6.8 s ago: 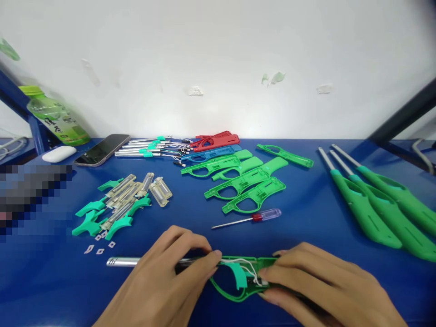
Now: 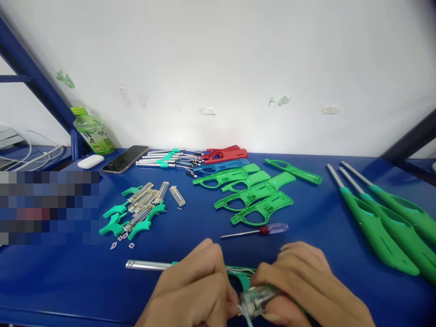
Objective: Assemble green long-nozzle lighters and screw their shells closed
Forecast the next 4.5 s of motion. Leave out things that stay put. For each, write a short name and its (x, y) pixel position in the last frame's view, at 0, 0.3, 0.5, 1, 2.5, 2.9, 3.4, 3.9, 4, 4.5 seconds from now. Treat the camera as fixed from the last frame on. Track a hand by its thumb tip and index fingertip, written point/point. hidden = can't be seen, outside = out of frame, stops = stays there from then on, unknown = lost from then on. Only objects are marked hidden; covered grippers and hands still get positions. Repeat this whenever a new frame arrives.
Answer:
open green lighter with metal nozzle: (235, 277) (235, 277) (240, 283) (239, 286) (242, 294) (244, 295) (249, 286) stops
clear plastic gas tank: hidden (272, 283) (356, 290) (309, 310) (285, 324) (287, 323) (295, 315) (296, 265) (296, 261) (286, 276)

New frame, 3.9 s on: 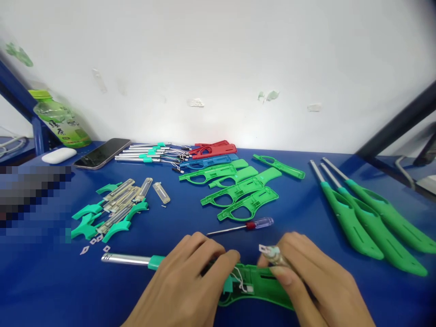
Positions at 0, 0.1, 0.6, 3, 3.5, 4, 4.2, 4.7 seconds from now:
clear plastic gas tank: (279, 260) (279, 256) (270, 272) hidden (270, 269) (268, 281) stops
left hand: (220, 272)/(237, 260) (217, 268)/(237, 260) (221, 265)/(240, 261) (221, 271)/(234, 279) (234, 276)/(240, 272) (235, 294)/(236, 273) (236, 296)/(236, 275) (232, 294)/(234, 280)
right hand: (270, 266)/(265, 266) (268, 264)/(262, 248) (262, 263)/(255, 265) unknown

